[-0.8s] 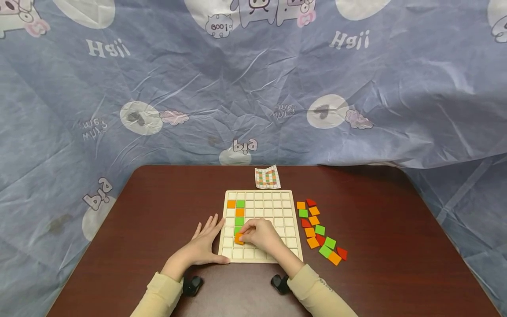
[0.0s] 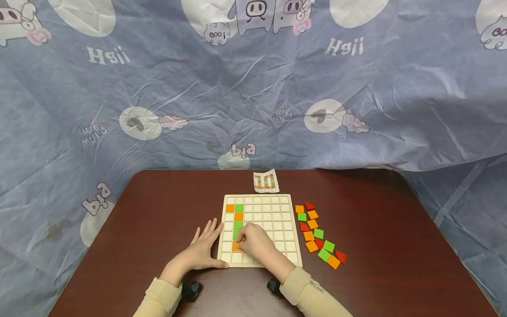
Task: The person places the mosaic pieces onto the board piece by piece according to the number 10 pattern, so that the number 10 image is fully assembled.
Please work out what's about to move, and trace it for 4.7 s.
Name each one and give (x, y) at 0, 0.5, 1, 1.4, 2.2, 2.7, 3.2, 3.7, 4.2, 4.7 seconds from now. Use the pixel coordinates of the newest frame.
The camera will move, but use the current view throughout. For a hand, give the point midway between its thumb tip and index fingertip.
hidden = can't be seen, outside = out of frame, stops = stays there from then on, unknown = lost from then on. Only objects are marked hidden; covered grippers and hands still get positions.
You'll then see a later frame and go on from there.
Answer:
orange square tile: (312, 215) (312, 215) (312, 215) (312, 215) (312, 213) (314, 214) (312, 206) (264, 215) (231, 236) (226, 246)
right hand: (243, 246) (243, 241) (281, 209) (311, 202) (318, 214) (321, 215) (314, 207) (270, 213) (237, 234) (231, 243)

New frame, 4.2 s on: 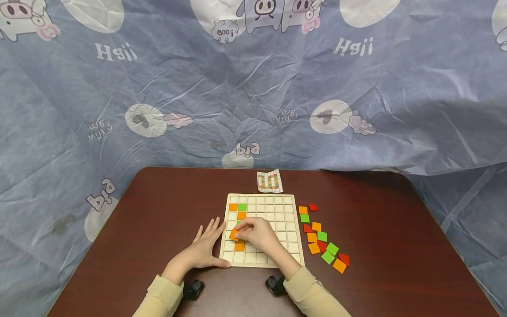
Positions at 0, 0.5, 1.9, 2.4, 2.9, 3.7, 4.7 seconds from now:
orange square tile: (234, 235) (229, 245) stops
orange square tile: (317, 226) (317, 226) (317, 226) (317, 226) (318, 227) (305, 219) (252, 242)
right hand: (240, 234) (234, 243) (266, 221) (313, 214) (323, 227) (310, 221) (257, 241)

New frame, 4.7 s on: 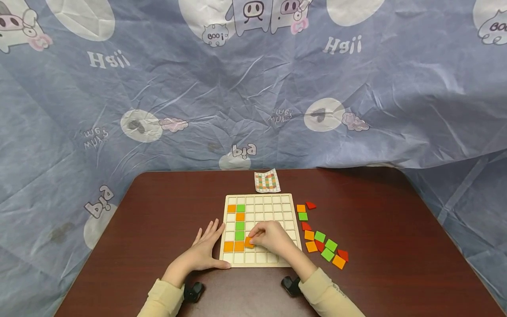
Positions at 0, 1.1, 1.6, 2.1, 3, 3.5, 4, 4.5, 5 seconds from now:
red quarter-circle tile: (311, 206) (311, 206) (311, 206) (310, 205) (310, 204) (310, 205) (298, 196) (265, 201) (260, 208)
right hand: (255, 241) (255, 245) (262, 229) (297, 203) (313, 204) (314, 206) (301, 196) (271, 198) (264, 205)

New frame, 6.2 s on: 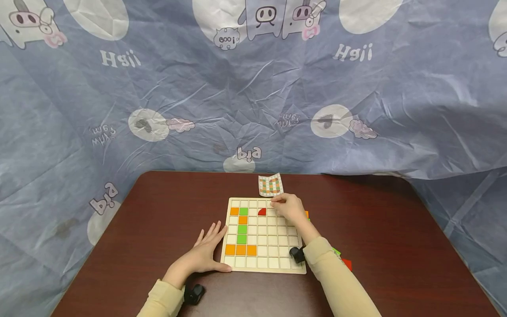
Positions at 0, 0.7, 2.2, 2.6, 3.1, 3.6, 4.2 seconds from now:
orange square tile: (307, 214) (307, 214) (308, 212) (293, 207) (276, 208) (272, 211) (271, 213)
right hand: (277, 203) (308, 205) (310, 213) (298, 205) (282, 204) (276, 207) (276, 211)

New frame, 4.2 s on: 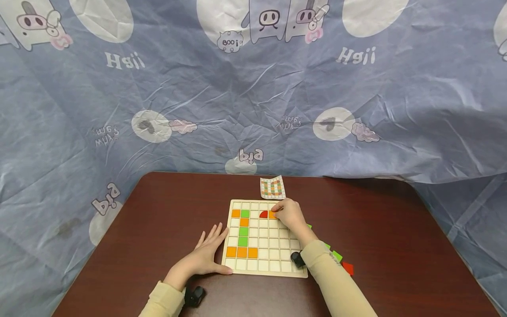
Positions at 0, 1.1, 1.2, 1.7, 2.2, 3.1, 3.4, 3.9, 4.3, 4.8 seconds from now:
red quarter-circle tile: (310, 237) (310, 237) (310, 237) (310, 237) (307, 237) (307, 236) (307, 237) (303, 218) (290, 209) (283, 213)
right hand: (278, 213) (313, 217) (315, 222) (317, 237) (314, 238) (312, 240) (312, 240) (308, 220) (296, 209) (287, 212)

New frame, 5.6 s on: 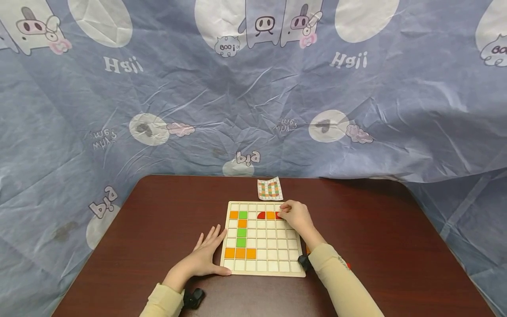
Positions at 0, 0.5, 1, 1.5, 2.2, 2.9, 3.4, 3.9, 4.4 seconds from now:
green square tile: (303, 226) (303, 226) (303, 226) (303, 225) (304, 227) (300, 213) (285, 216) (281, 223) (280, 224)
right hand: (286, 211) (306, 206) (310, 221) (307, 225) (309, 228) (304, 212) (290, 212) (285, 220) (285, 222)

